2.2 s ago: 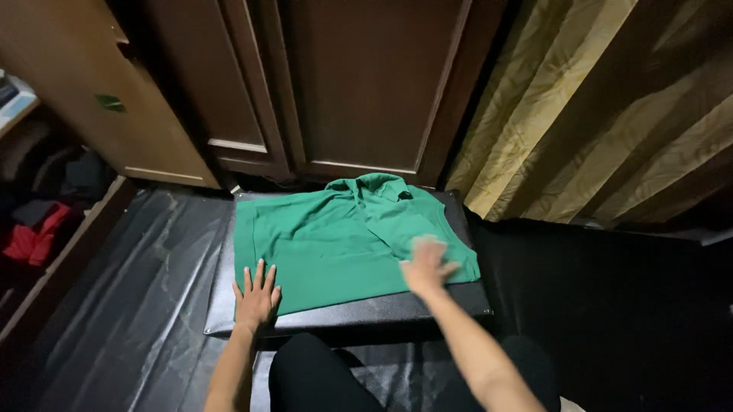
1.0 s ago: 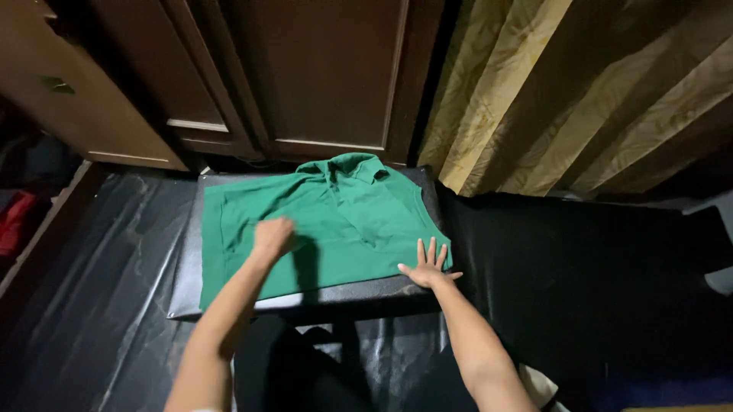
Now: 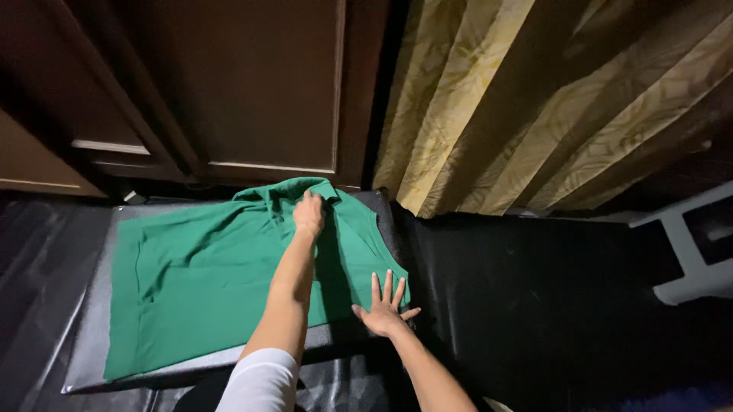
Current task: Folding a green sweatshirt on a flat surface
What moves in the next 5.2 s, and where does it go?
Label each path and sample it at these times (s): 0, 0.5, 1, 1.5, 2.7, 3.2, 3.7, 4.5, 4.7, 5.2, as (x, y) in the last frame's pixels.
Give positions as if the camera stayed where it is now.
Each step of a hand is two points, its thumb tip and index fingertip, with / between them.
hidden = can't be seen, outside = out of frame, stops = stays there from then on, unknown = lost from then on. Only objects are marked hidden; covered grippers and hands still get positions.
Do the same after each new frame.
green sweatshirt: (259, 278) (268, 270) (269, 276) (271, 274) (273, 276) (274, 277) (269, 282) (271, 276) stops
left hand: (317, 206)/(318, 199) (296, 182)/(297, 171) (191, 245)/(185, 249) (225, 285)/(219, 293) (152, 317)/(151, 317) (159, 322)/(134, 298) (199, 341)/(194, 310) (207, 317)/(199, 295) (245, 274)/(240, 261) (298, 252)/(298, 248)
right hand: (353, 307)/(375, 273) (352, 309)/(376, 274) (350, 315)/(375, 279) (352, 313)/(377, 278) (368, 311)/(383, 279) (350, 316)/(342, 290) (311, 315)/(313, 285) (357, 282)/(365, 261) (363, 278)/(367, 268) (371, 277)/(375, 273)

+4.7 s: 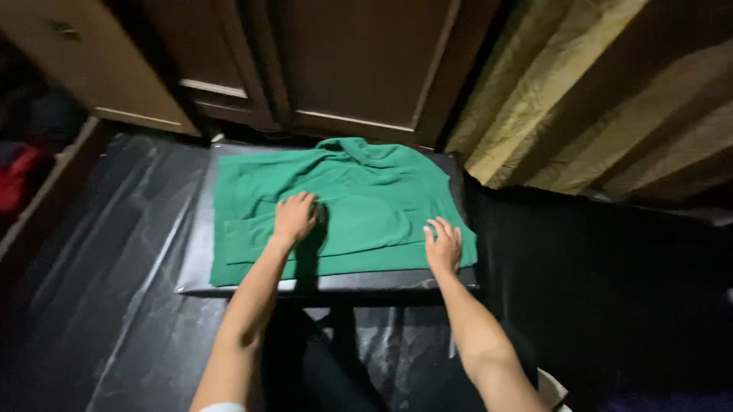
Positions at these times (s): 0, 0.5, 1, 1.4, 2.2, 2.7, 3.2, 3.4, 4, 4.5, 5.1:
green sweatshirt: (340, 213) (341, 215) (343, 216) (344, 213) (344, 222) (337, 219) (337, 219) (337, 219) (341, 217) (336, 224) (345, 236)
left hand: (320, 210)/(316, 199) (365, 198)/(364, 196) (397, 250)/(402, 223) (285, 259)/(281, 229) (279, 263)/(278, 236) (272, 267)/(271, 239) (272, 263)/(271, 236) (271, 264)/(270, 237) (273, 262)/(270, 234) (263, 271)/(264, 244) (274, 262)/(280, 239)
right hand: (426, 229)/(430, 219) (434, 228)/(439, 224) (435, 228)/(437, 222) (434, 228)/(436, 222) (429, 237)/(431, 216) (332, 262)/(331, 234) (407, 240)/(425, 220) (384, 259)/(386, 234) (388, 254)/(401, 224) (370, 266)/(384, 230) (380, 282)/(391, 247)

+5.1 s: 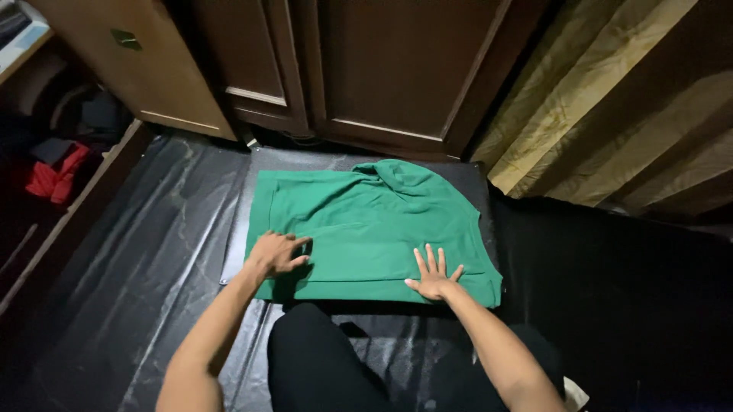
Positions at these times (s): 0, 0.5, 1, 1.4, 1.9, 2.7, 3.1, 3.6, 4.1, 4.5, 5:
green sweatshirt: (372, 237) (373, 247) (367, 256) (364, 250) (365, 249) (363, 249) (361, 248) (354, 247) (357, 247) stops
left hand: (306, 260)/(311, 238) (284, 210)/(279, 200) (256, 201)/(239, 198) (234, 191)/(216, 192) (240, 174)/(226, 169) (334, 225)/(314, 197) (332, 206)/(320, 193) (367, 159)/(362, 168) (368, 153)/(371, 152) (375, 154)/(367, 137) (335, 221)/(314, 197)
right hand: (405, 283)/(417, 250) (431, 239)/(437, 225) (456, 207)/(470, 202) (476, 202)/(481, 205) (467, 212)/(476, 211) (455, 223)/(462, 192) (442, 251)/(471, 226) stops

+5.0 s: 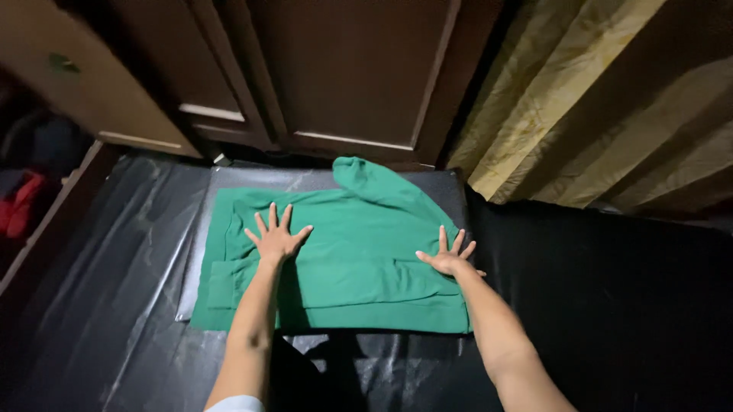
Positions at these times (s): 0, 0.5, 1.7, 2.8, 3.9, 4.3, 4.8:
left hand: (307, 228)/(285, 205) (237, 202)/(231, 185) (204, 220)/(202, 224) (190, 269)/(187, 276) (235, 203)/(232, 193) (280, 220)/(265, 197) (267, 236)/(266, 214)
right hand: (415, 255)/(444, 227) (409, 254)/(438, 225) (410, 255)/(439, 227) (416, 248)/(441, 225) (410, 252)/(401, 226) stops

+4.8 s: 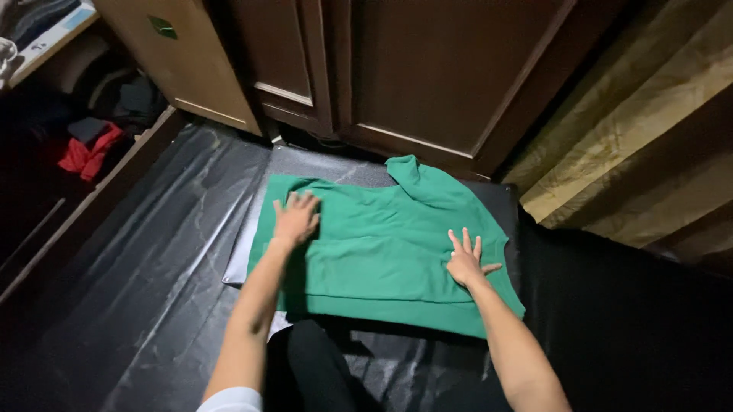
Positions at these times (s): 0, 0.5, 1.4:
left hand: (318, 219)/(319, 199) (308, 223)/(302, 202) (306, 219)/(301, 197)
right hand: (450, 258)/(448, 229) (459, 219)/(478, 201) (375, 218)/(380, 192)

